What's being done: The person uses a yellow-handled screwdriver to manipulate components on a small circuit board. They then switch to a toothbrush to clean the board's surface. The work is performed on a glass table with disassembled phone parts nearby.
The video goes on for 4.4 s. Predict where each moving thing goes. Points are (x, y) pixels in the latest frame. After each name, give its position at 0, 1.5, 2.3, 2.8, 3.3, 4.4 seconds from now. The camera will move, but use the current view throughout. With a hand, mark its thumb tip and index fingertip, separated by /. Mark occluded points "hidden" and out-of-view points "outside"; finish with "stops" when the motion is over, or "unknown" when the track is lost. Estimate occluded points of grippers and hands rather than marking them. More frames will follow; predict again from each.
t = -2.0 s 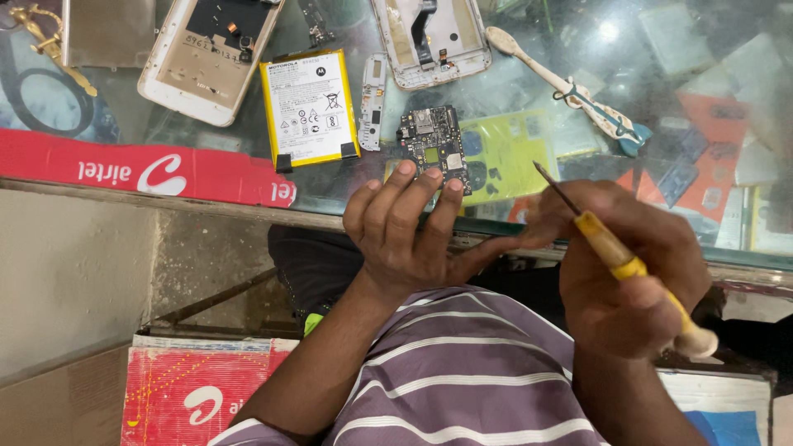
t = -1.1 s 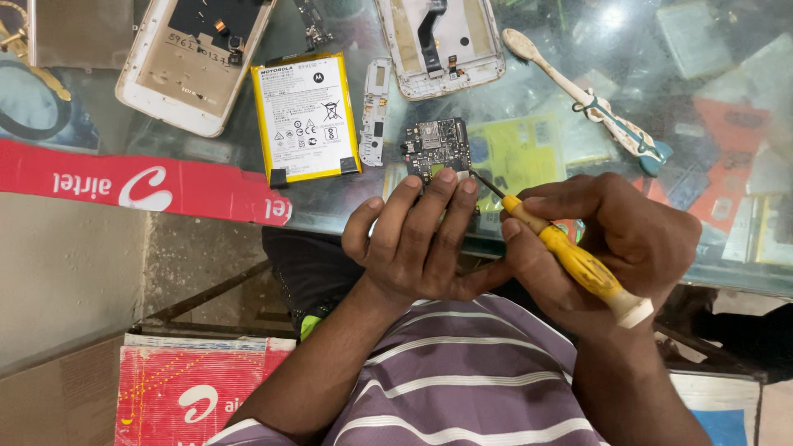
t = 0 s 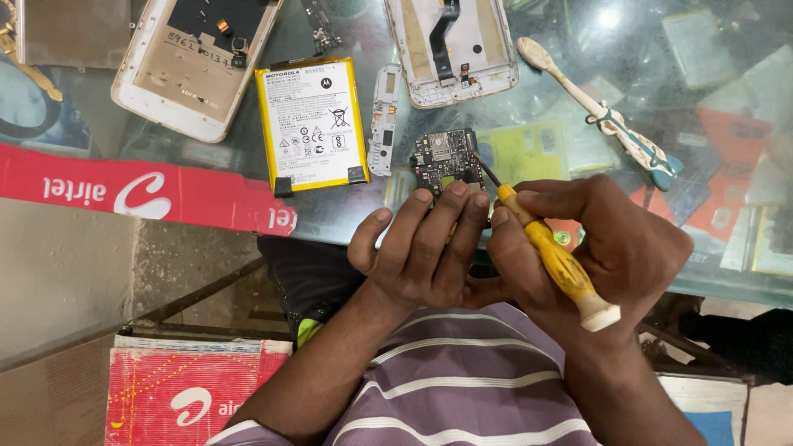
yellow-handled screwdriver: (545, 243) (556, 253) (552, 267) (533, 273) (533, 268) (530, 274)
small black circuit board: (449, 175) (449, 179) (456, 195) (453, 196) stops
left hand: (512, 280)/(475, 190) (515, 264)/(474, 196) (495, 260)/(486, 193) (477, 232)/(486, 199) stops
right hand: (510, 200)/(536, 197) (518, 208)/(546, 190) (509, 215)/(545, 220) (494, 219)/(530, 227) (497, 212)/(527, 220) (490, 217)/(524, 224)

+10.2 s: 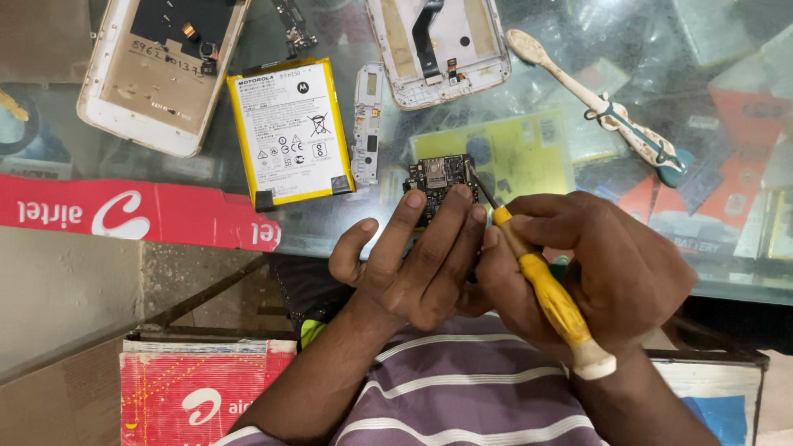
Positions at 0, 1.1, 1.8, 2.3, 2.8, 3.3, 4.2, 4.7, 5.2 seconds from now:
left hand: (467, 239)/(473, 203) (467, 239)/(476, 203) (469, 240)/(476, 202) (474, 251)/(475, 203) (474, 247)/(475, 202) (476, 253)/(473, 204) (486, 264)/(474, 203) (474, 262)/(472, 204) (471, 257)/(473, 204)
right hand: (492, 216)/(529, 216) (493, 222)/(535, 223) (498, 220)/(537, 220) (494, 219)/(532, 220) (498, 221)/(540, 226) (502, 220)/(539, 217) (500, 228)/(536, 239) (500, 223)/(536, 230) (499, 226)/(535, 237)

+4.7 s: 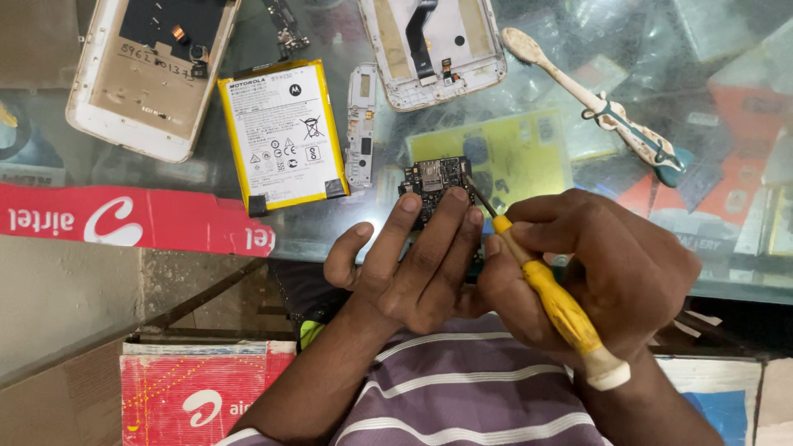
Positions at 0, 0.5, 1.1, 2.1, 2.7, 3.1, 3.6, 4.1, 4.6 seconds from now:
yellow-handled screwdriver: (539, 275) (539, 277) (540, 273) (536, 273) (537, 275) (573, 268) (582, 277) (605, 279) (624, 273)
small black circuit board: (440, 202) (441, 202) (442, 203) (442, 203) (442, 200) (441, 196) (437, 186) (437, 193) (437, 203)
left hand: (473, 262)/(471, 204) (470, 258)/(471, 204) (475, 259)/(473, 204) (470, 247)/(473, 204) (468, 249)/(471, 204) (511, 275)/(469, 197) (513, 264)/(467, 190) (511, 185)/(509, 161) (423, 114)/(415, 115)
right hand: (498, 224)/(535, 231) (497, 227)/(534, 237) (495, 223)/(537, 231) (496, 227)/(534, 234) (496, 225)/(535, 229) (527, 216)/(563, 216) (542, 225)/(589, 222) (552, 237)/(603, 231) (587, 237)/(631, 226)

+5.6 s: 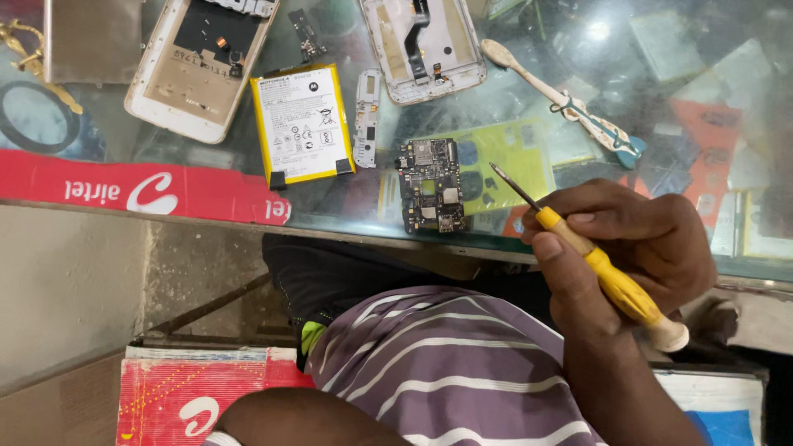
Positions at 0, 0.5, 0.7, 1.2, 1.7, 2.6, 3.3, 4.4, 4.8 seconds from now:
yellow-handled screwdriver: (592, 255) (589, 256) (589, 258) (587, 258) (602, 241) (529, 243) (513, 253) (514, 258) (503, 256)
left hand: outside/(651, 417) outside/(674, 443) outside/(675, 444) outside/(652, 430) (600, 421)/(567, 347) (486, 259)/(457, 184) (458, 230)/(457, 187) (458, 231)/(456, 191) (455, 225)/(456, 192)
right hand: (552, 218)/(593, 222) (546, 219)/(587, 223) (546, 221)/(589, 226) (544, 219)/(585, 224) (564, 207)/(600, 197) (495, 205)/(525, 204) (478, 212)/(511, 214) (479, 217)/(509, 222) (473, 216)/(506, 218)

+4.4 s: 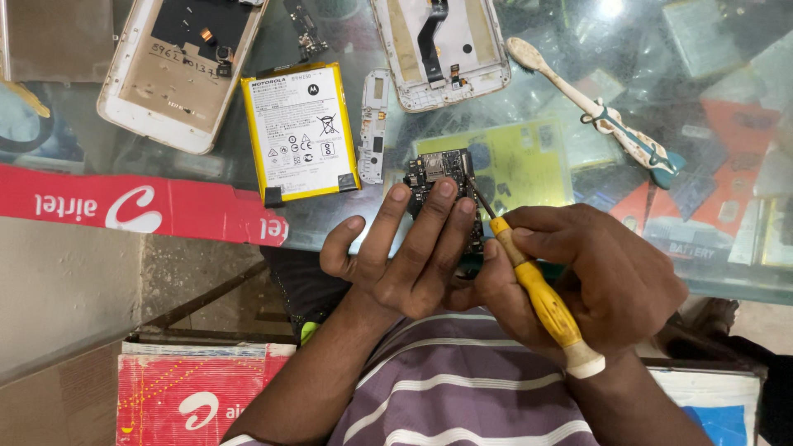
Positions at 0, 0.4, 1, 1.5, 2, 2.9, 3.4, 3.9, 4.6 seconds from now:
yellow-handled screwdriver: (529, 275) (517, 272) (517, 278) (517, 285) (513, 280) (516, 271) (521, 265) (515, 270) (519, 281)
left hand: (466, 239)/(466, 195) (463, 232)/(465, 197) (465, 233)/(467, 198) (463, 247)/(466, 201) (463, 244)/(466, 198) (468, 245)/(462, 198) (475, 260)/(462, 197) (467, 247)/(464, 198) (465, 251)/(465, 200)

